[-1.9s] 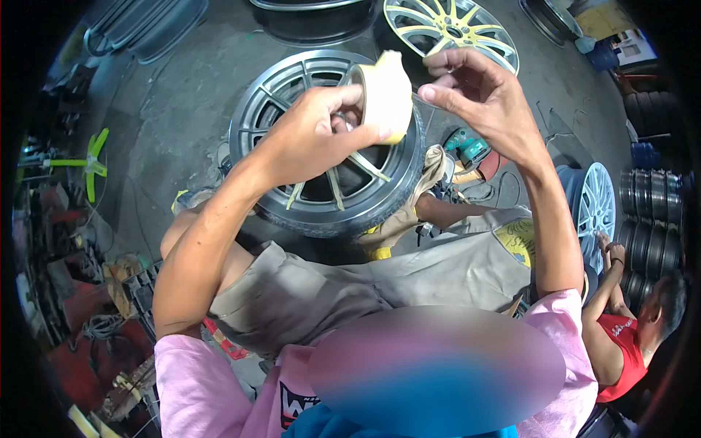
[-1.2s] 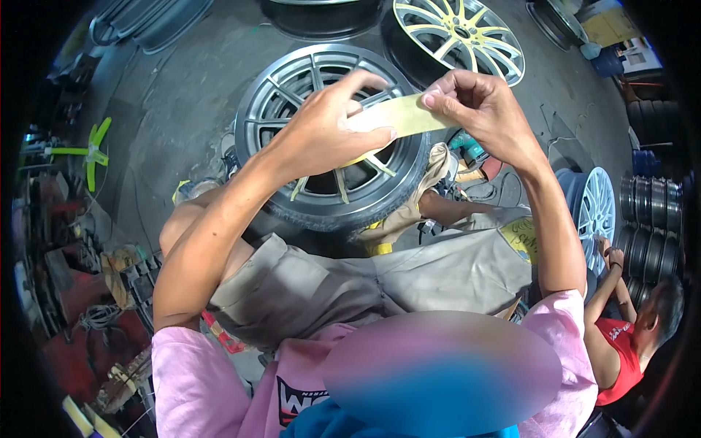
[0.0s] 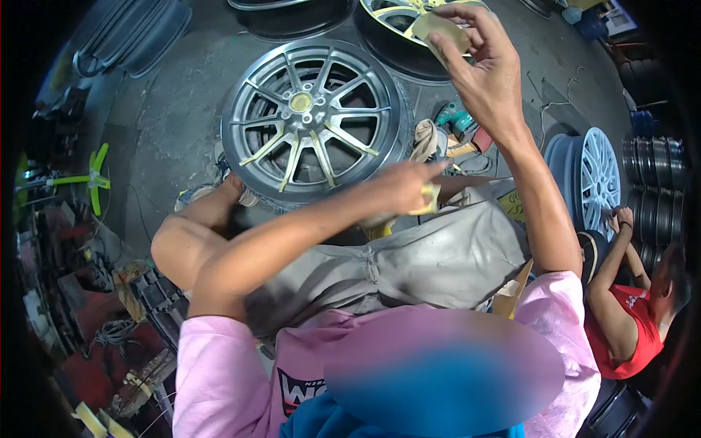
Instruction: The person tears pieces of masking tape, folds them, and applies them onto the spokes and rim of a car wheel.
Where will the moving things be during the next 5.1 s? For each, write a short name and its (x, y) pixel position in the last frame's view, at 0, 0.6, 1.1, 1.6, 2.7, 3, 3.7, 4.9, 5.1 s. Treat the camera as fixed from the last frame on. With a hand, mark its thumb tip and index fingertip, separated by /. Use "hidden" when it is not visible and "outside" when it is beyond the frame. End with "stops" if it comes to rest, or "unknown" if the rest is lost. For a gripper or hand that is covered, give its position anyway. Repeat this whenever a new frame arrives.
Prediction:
roll of yellow masking tape: (423, 199) (383, 220) stops
piece of yellow masking tape: (440, 32) (428, 52) (369, 30) (318, 46) (301, 52) (307, 43) (295, 55) (311, 58) (322, 62)
left hand: (429, 196)/(445, 162) (404, 196)/(399, 188) (358, 45)/(349, 31) (296, 41)/(301, 45) (283, 46)/(282, 21) (248, 41)/(253, 22) (268, 32)/(279, 46) (285, 64)/(296, 55) (302, 78)/(307, 67)
right hand: (444, 36)/(447, 17) (430, 55)/(433, 31) (360, 23)/outside (330, 36)/(344, 23) (317, 55)/(330, 49) (324, 49)/(338, 42) (328, 59)/(331, 45) (321, 59)/(302, 28) (318, 68)/(306, 46)

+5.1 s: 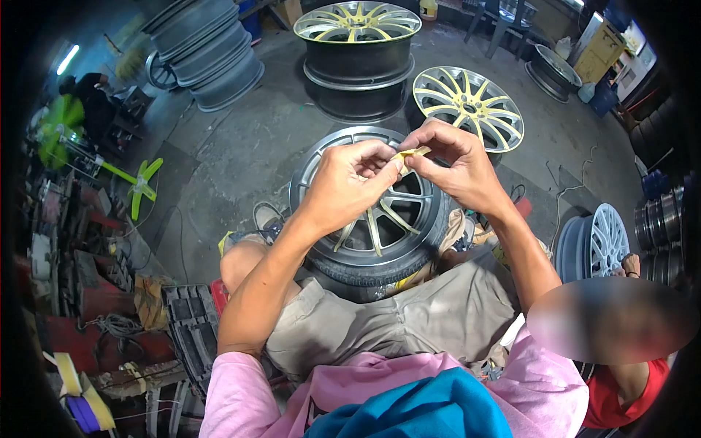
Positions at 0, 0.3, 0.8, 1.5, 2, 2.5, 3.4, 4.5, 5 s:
piece of yellow masking tape: (411, 157) (402, 168) (406, 162) (405, 155) (407, 157) (375, 146) (384, 172) (375, 182) (376, 182)
left hand: (397, 164)/(399, 158) (392, 164)/(402, 166) (396, 170)/(400, 164) (393, 162)/(396, 152) (394, 162)/(399, 157) (366, 143)/(374, 138) (311, 133)/(308, 118) (307, 151)/(304, 149) (313, 157)/(308, 154)
right hand: (409, 161)/(403, 144) (414, 163)/(401, 155) (412, 159)/(409, 154) (411, 157)/(405, 148) (408, 162)/(403, 150) (387, 155)/(380, 142) (385, 166)/(387, 165) (380, 182)/(379, 177) (383, 179)/(381, 176)

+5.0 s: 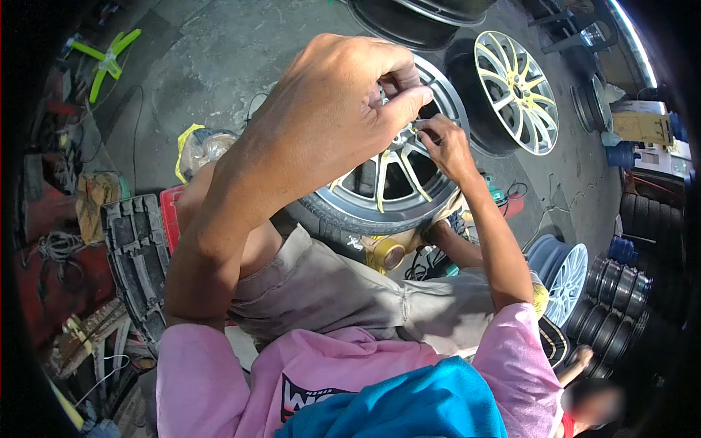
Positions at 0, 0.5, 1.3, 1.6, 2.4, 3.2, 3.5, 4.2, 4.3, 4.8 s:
roll of yellow masking tape: (387, 254) (387, 254) (387, 254) (387, 254) (387, 254) (389, 260) (426, 269) (487, 173) (487, 180) (473, 199)
left hand: (416, 94)/(408, 83) (419, 99)/(406, 91) (427, 110)/(412, 98) (424, 117)/(412, 105) (418, 122)/(407, 113) (382, 150)/(370, 133) (398, 212)/(419, 168) (447, 186)/(473, 146) (446, 190)/(472, 153) (466, 216)/(466, 183)
right hand: (425, 130)/(424, 125) (421, 126)/(420, 126) (418, 126)/(417, 126) (419, 127)/(417, 127) (423, 197)/(423, 199) (383, 244)/(382, 246) (418, 257)/(416, 250) (520, 180)/(509, 166) (510, 181)/(499, 167) (494, 176)/(487, 175)

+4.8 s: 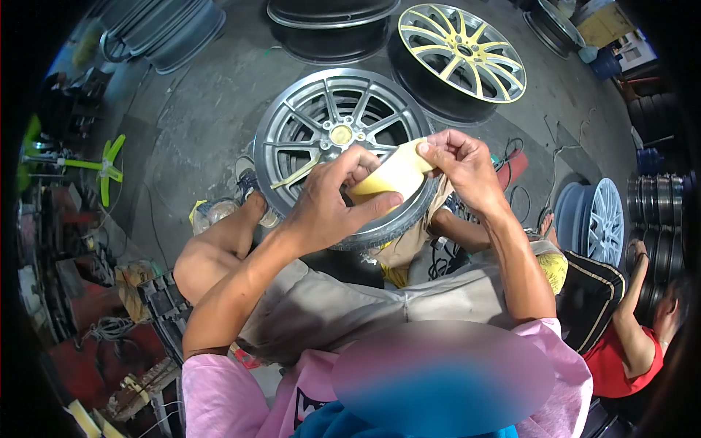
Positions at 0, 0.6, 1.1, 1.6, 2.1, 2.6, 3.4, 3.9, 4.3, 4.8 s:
roll of yellow masking tape: (386, 178) (376, 212) (365, 218) (411, 264) (406, 276) (402, 263) stops
piece of yellow masking tape: hidden hidden hidden (533, 124) (526, 132) (441, 144) (393, 169) (400, 169) (403, 171) (401, 175)
left hand: (392, 198)/(378, 167) (379, 205)/(375, 194) (377, 189)/(376, 197) (421, 258)/(429, 246) (423, 266)/(424, 258) (421, 146)/(418, 135) (382, 148)/(383, 157) (391, 165)/(388, 133) (384, 166)/(381, 157) (383, 180)/(378, 175)
right hand: (420, 145)/(418, 147) (406, 188)/(416, 155) (393, 192)/(401, 181) (542, 116)/(550, 104) (532, 129)/(542, 111) (443, 140)/(465, 103) (402, 178)/(404, 155) (406, 165)/(404, 146) (403, 169)/(404, 157) (402, 173)/(405, 162)

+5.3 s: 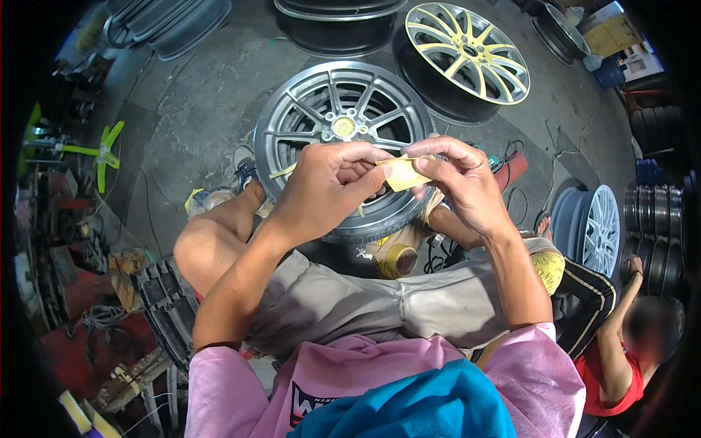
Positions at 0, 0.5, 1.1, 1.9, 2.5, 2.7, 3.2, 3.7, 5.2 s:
piece of yellow masking tape: (405, 173) (407, 171) (405, 175) (391, 159) (385, 158) (372, 136) (333, 126) (352, 140) hidden
left hand: (386, 171)/(389, 166) (387, 174)/(386, 167) (388, 171)/(396, 174) (388, 167)/(395, 156) (383, 164)/(382, 144) (367, 135)/(372, 125) (310, 137)/(308, 117) (239, 112)/(233, 105) (259, 135)/(251, 134)
right hand: (418, 161)/(404, 150) (411, 170)/(405, 150) (412, 184)/(402, 162) (412, 159)/(411, 141) (400, 159)/(393, 147) (392, 162)/(386, 140) (336, 123)/(336, 108) (353, 142)/(355, 133) (343, 144)/(351, 139)

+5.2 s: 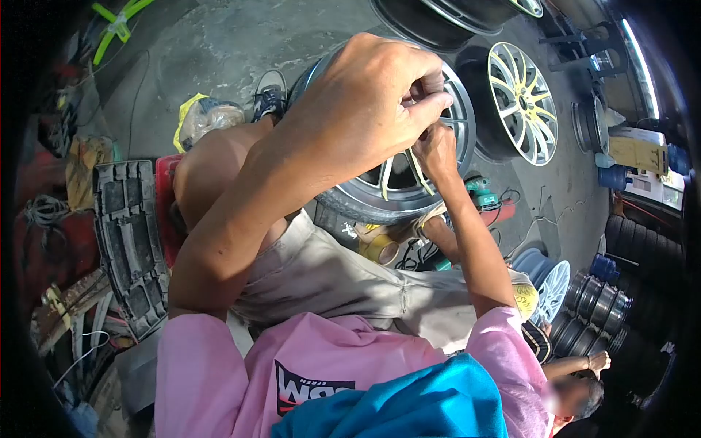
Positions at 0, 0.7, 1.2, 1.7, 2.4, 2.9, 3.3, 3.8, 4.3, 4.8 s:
roll of yellow masking tape: (380, 249) (380, 249) (380, 249) (381, 244) (442, 249) (479, 197) (495, 203) (460, 216) (463, 212) (483, 174)
left hand: (443, 98)/(430, 88) (442, 111)/(431, 101) (439, 147)/(432, 135) (416, 186)/(407, 164) (447, 383)/(440, 378) (465, 285)/(466, 276) (465, 218)/(485, 206) (472, 207)/(455, 204) (470, 225)/(462, 210) (470, 221)/(489, 201)
right hand: (411, 128)/(418, 127) (418, 141)/(416, 127) (428, 236)/(422, 235) (378, 241)/(374, 239) (442, 244)/(443, 241) (507, 187)/(497, 179) (526, 190)/(511, 178) (500, 226)/(507, 194) (488, 210)/(488, 209) (516, 195)/(506, 199)

